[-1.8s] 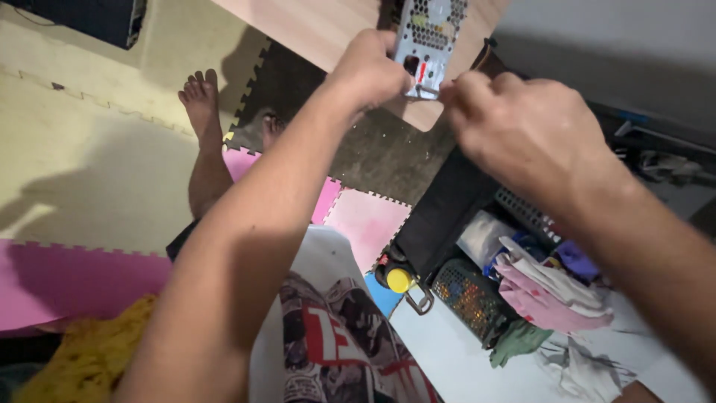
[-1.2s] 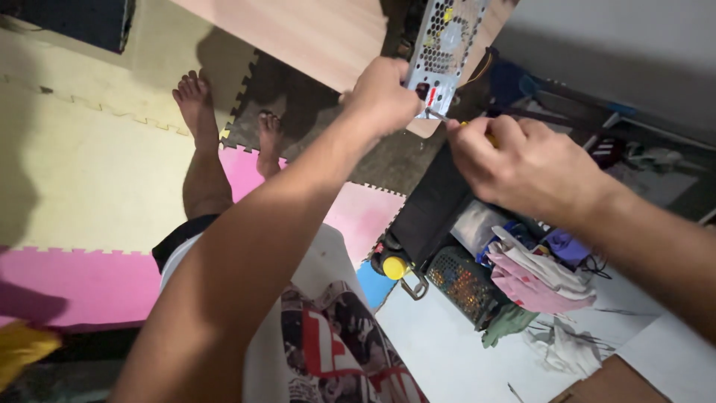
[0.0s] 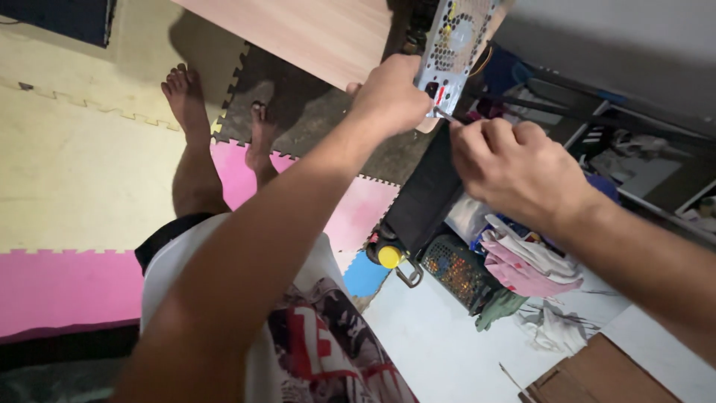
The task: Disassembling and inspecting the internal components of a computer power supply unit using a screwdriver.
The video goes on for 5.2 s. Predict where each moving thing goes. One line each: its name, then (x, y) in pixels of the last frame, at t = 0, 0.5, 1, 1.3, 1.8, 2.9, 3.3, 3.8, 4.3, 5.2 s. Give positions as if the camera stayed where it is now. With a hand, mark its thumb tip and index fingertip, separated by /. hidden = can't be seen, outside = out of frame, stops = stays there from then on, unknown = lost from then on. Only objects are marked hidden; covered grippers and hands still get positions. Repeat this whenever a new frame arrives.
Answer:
open metal power supply unit: (453, 54) (454, 53) (462, 55) (458, 52) (439, 47) (417, 58) (404, 66) (419, 66) (426, 57) (425, 57)
yellow and black striped screwdriver: (450, 119) (448, 117) (455, 120) (471, 130) (488, 65) (514, 56) stops
left hand: (425, 98)/(430, 83) (440, 98)/(438, 91) (440, 101)/(440, 90) (439, 111)/(440, 91) (430, 92)/(403, 30) (450, 99)/outside (376, 80)/(379, 6) (391, 74)/(373, 22) (400, 71)/(377, 24) (399, 71)/(382, 28)
right hand: (479, 152)/(462, 118) (478, 155)/(460, 118) (473, 147)/(463, 127) (490, 161)/(484, 138) (483, 83)/(496, 61) (429, 89)/(469, 31) (427, 91)/(467, 42) (460, 109)/(496, 91) (425, 103)/(423, 94) (423, 95)/(419, 87)

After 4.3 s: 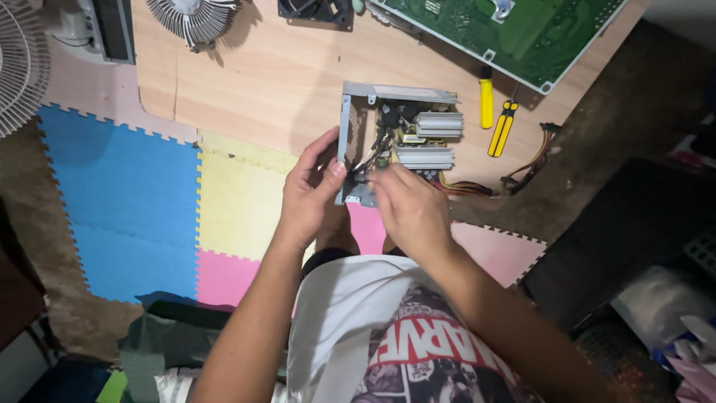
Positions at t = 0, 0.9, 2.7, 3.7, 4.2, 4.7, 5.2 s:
green motherboard: (515, 29) (515, 29) outside hidden hidden hidden hidden
left hand: (343, 166)/(337, 130) (347, 165)/(341, 132) (414, 45)/outside unknown
right hand: (371, 188)/(370, 180) (375, 180)/(372, 174) outside outside (518, 76)/(503, 72) (517, 117)/(504, 106) (477, 77)/(469, 60)

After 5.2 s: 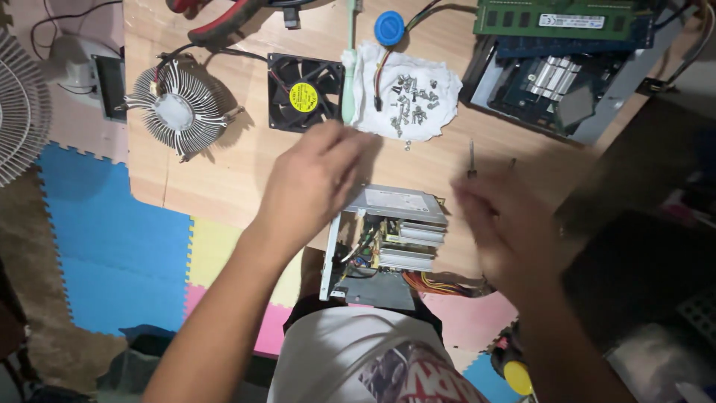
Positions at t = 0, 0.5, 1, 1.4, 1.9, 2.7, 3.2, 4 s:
yellow and black striped screwdriver: (512, 165) (512, 165) (512, 165) (512, 165) (512, 165) (507, 217) (500, 218) outside
small metal screw: hidden hidden hidden hidden hidden (346, 260) (365, 292) (375, 335)
left hand: (357, 162)/(368, 137) (368, 156)/(370, 143) (368, 156)/(372, 140) (419, 109)/(424, 90) (418, 103)/(427, 81) (338, 261)/(338, 251) (355, 296)/(359, 284) (361, 336)/(366, 327)
right hand: (468, 204)/(461, 188) (427, 155)/(414, 135) (430, 136)/(430, 99) (438, 129)/(440, 109) (502, 176)/(500, 159) (465, 214)/(490, 202) (487, 217)/(509, 196) outside/(429, 389)

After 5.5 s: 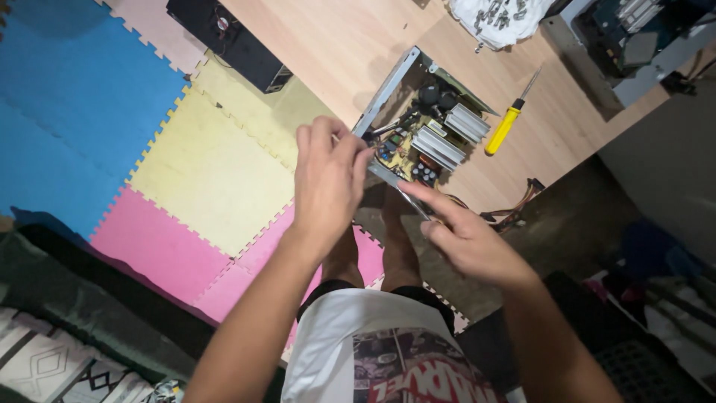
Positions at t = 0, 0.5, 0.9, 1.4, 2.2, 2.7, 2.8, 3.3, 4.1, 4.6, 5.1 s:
open metal power supply unit: (421, 125) (412, 117) (418, 106) (451, 112) (457, 115) (457, 115) (456, 113) (455, 111) (448, 109) (418, 110) (415, 113)
yellow and black striped screwdriver: (425, 215) (414, 186) (414, 163) (410, 191) (427, 199) (421, 197) (418, 195) (410, 191) (415, 206) (414, 175) (406, 163)
left hand: (369, 155)/(362, 148) (355, 165)/(339, 147) (372, 133)/(374, 117) (397, 113)/(402, 97) (402, 128)/(409, 117) (391, 144)/(391, 128) (393, 143)/(392, 122) (388, 145)/(392, 114) (388, 141)/(400, 126) (379, 158)/(363, 133) (380, 159)/(381, 148)
right hand: (425, 229)/(403, 188) (414, 201)/(391, 161) (421, 181)/(404, 136) (419, 207)/(404, 162) (431, 215)/(422, 168) (424, 211)/(413, 166) (421, 209)/(409, 164) (416, 206)/(402, 159) (406, 182)/(396, 145) (400, 159)/(391, 143) (396, 143)/(403, 153)

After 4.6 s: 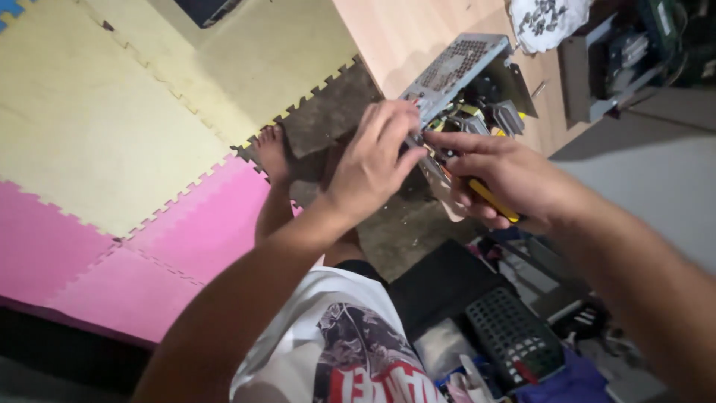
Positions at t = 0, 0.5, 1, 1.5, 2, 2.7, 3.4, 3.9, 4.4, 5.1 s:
open metal power supply unit: (465, 103) (459, 105) (470, 117) (462, 112) (465, 111) (465, 106) (471, 92) (474, 94) (477, 88) (475, 102)
yellow and black striped screwdriver: (479, 188) (479, 177) (478, 183) (458, 172) (478, 167) (483, 170) (489, 167) (495, 173) (491, 165) (485, 173)
left hand: (423, 156)/(416, 126) (423, 157)/(431, 146) (430, 164)/(424, 132) (424, 156)/(418, 124) (441, 154)/(417, 115) (482, 180)/(483, 136) (476, 159)/(504, 119) (472, 159)/(518, 111) (467, 161)/(517, 104) (467, 175)/(496, 106)
right hand: (455, 164)/(426, 135) (457, 146)/(450, 154) (481, 200)/(491, 175) (464, 185)/(471, 150) (486, 172)/(502, 144) (492, 161)/(520, 142) (484, 179)/(517, 168) (493, 192)/(536, 185) (490, 190)/(520, 172) (476, 190)/(508, 169)

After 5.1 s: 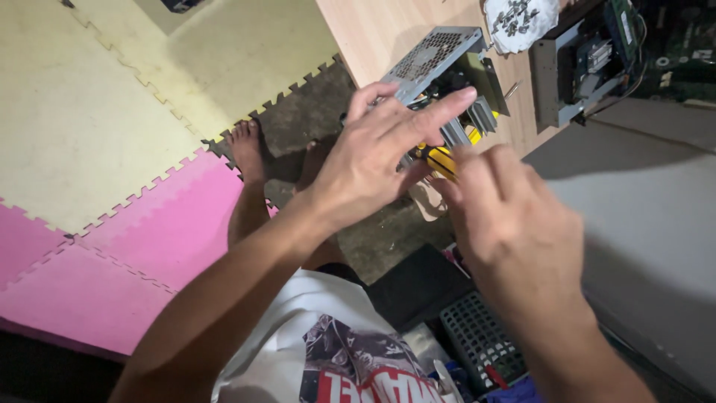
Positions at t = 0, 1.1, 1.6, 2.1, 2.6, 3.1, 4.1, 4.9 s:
open metal power supply unit: (445, 90) (455, 108) (461, 152) (461, 152) (466, 156) (458, 157) (441, 155) (432, 166)
yellow and black striped screwdriver: (442, 161) (553, 188) (494, 178) (509, 188) (532, 179) stops
left hand: (434, 165)/(459, 92) (406, 145)/(409, 95) outside unknown
right hand: (438, 180)/(470, 158) (525, 195)/(534, 178) (482, 187)/(490, 178) (489, 196)/(507, 185) (475, 290)/(475, 282) (466, 267)/(470, 236) (470, 227)/(487, 201) (445, 198)/(478, 175)

